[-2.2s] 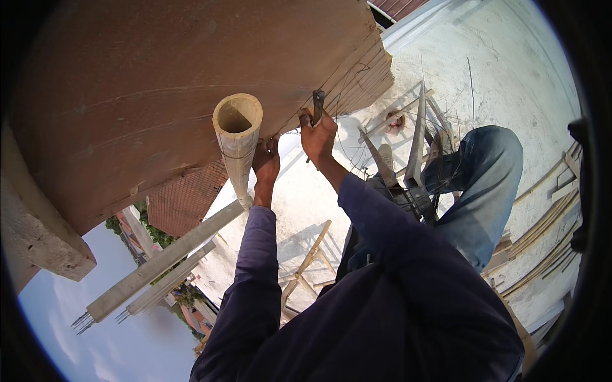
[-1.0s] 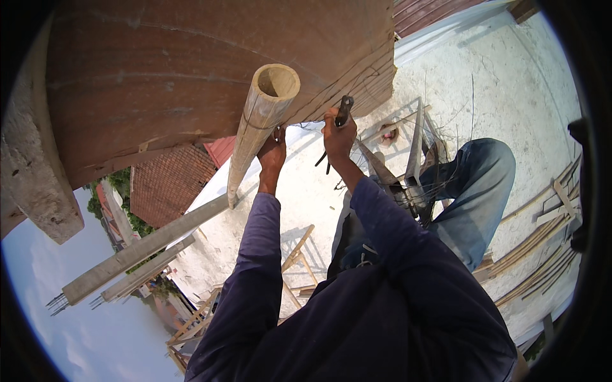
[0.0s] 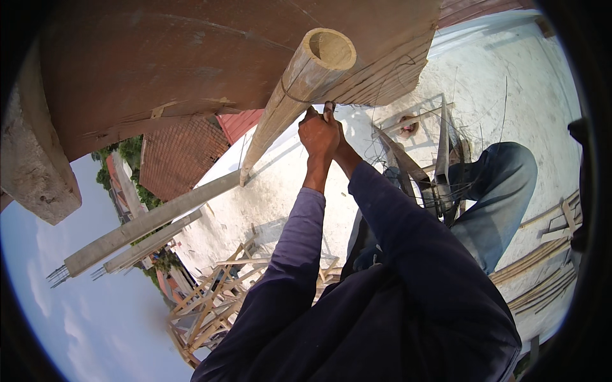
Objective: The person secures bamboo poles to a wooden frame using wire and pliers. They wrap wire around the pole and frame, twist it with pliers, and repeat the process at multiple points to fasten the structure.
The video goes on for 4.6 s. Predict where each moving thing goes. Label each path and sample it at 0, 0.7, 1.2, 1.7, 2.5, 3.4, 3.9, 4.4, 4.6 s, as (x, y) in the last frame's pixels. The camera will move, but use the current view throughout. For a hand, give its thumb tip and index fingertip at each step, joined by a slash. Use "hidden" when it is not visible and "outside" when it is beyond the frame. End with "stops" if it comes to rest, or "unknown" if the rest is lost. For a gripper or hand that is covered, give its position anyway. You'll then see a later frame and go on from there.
dark metal pliers: (329, 113) (317, 150) (316, 136) (316, 131) (322, 140) (321, 136) stops
left hand: (330, 110)/(317, 113) (306, 122)/(296, 116) (298, 123)/(299, 122) (300, 128)/(303, 126) (307, 121)/(313, 120) (304, 115)/(301, 113) (309, 119)/(309, 120) stops
right hand: (321, 113)/(313, 116) (314, 166)/(321, 147) (312, 147)/(314, 131) (317, 139)/(315, 130) (313, 152)/(317, 146) (319, 145)/(314, 150) (316, 144)/(317, 142) (317, 144)/(318, 137) (320, 145)/(322, 128)

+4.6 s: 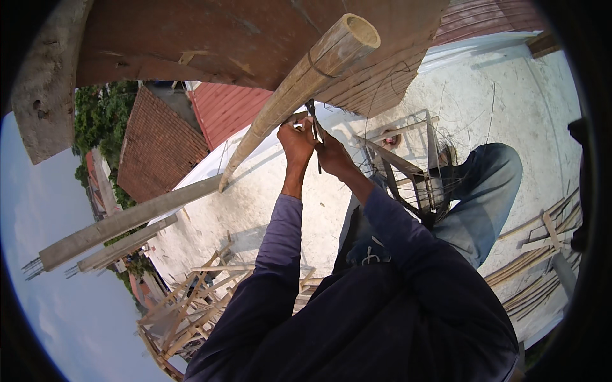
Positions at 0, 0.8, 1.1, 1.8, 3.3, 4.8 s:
left hand: (309, 117)/(305, 114) (308, 106)/(314, 119) (326, 108)/(334, 120) (311, 115)/(327, 124) (328, 112)/(330, 128) (333, 120)/(332, 134)
right hand: (314, 142)/(316, 127) (317, 130)/(315, 144) (309, 152)/(313, 158) (333, 140)/(319, 154) (321, 152)/(321, 160) (316, 149)/(318, 157)

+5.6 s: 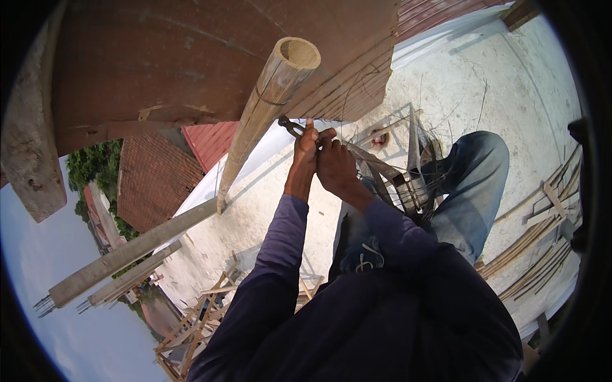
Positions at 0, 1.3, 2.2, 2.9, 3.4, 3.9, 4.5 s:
dark metal pliers: (302, 134) (311, 123) (306, 147) stops
left hand: (307, 121)/(318, 135) (320, 115)/(317, 106) (306, 127)/(315, 145) (308, 135)/(317, 146) (308, 126)/(314, 146) (323, 133)/(319, 150) (315, 139)/(311, 146)
right hand: (323, 155)/(329, 139) (336, 126)/(336, 121) (308, 165)/(310, 169) (306, 160)/(306, 170) (312, 174)/(314, 170) (314, 159)/(320, 164) (309, 156)/(313, 171)

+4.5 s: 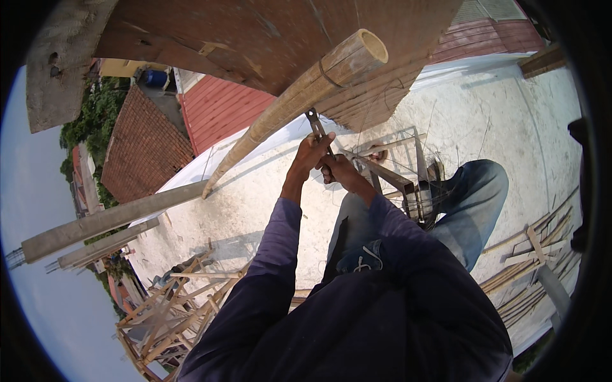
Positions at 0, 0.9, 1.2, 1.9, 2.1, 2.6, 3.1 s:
dark metal pliers: (321, 139) (334, 149) (339, 165) (327, 229) (338, 228) (410, 186) (460, 168)
left hand: (331, 136)/(323, 143) (312, 122)/(302, 118) (313, 117)/(299, 115) (310, 111)/(300, 106) (320, 117)/(301, 109) (403, 163)/(401, 141) (216, 120)/(158, 126)
right hand: (321, 152)/(321, 168) (343, 174)/(346, 145) (352, 195)/(350, 163) (344, 236)/(331, 222) (364, 240)/(348, 221) (398, 210)/(403, 199) (434, 174)/(440, 186)

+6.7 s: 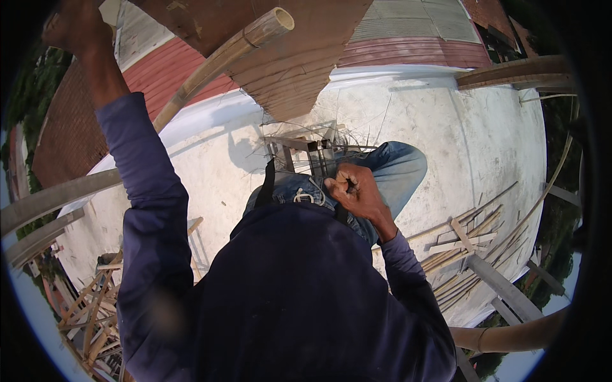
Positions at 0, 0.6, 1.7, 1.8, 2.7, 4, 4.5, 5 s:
long thin tie wire: (348, 183) (514, 226) hidden hidden (153, 76) (295, 153) (298, 156) (338, 136)
right hand: (330, 184)/(349, 189) (479, 212)/(490, 227) unknown

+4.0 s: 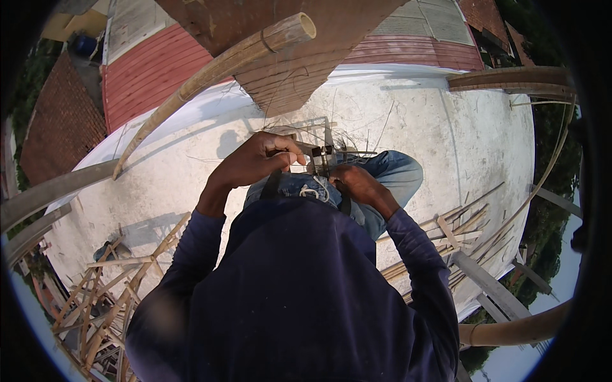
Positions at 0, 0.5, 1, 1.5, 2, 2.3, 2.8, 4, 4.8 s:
long thin tie wire: (306, 160) (308, 164) (356, 152) (374, 94) (400, 92) (345, 122) (316, 129) (357, 121) (364, 83)
left hand: (295, 159)/(301, 163) (303, 161)/(305, 163) (347, 162)/(347, 171) (330, 88)/(346, 113) (293, 89)/(290, 97) (341, 76)/(349, 90) (358, 102)/(365, 117) (354, 123)/(358, 142) (239, 113)/(246, 136)
right hand: (336, 184)/(334, 180) (353, 178)/(353, 172) (361, 165)/(367, 156) (402, 138)/(399, 105) (409, 111)/(403, 91) (294, 163)/(284, 156) (258, 195)/(258, 190) (401, 114)/(397, 81) (491, 108)/(489, 107)

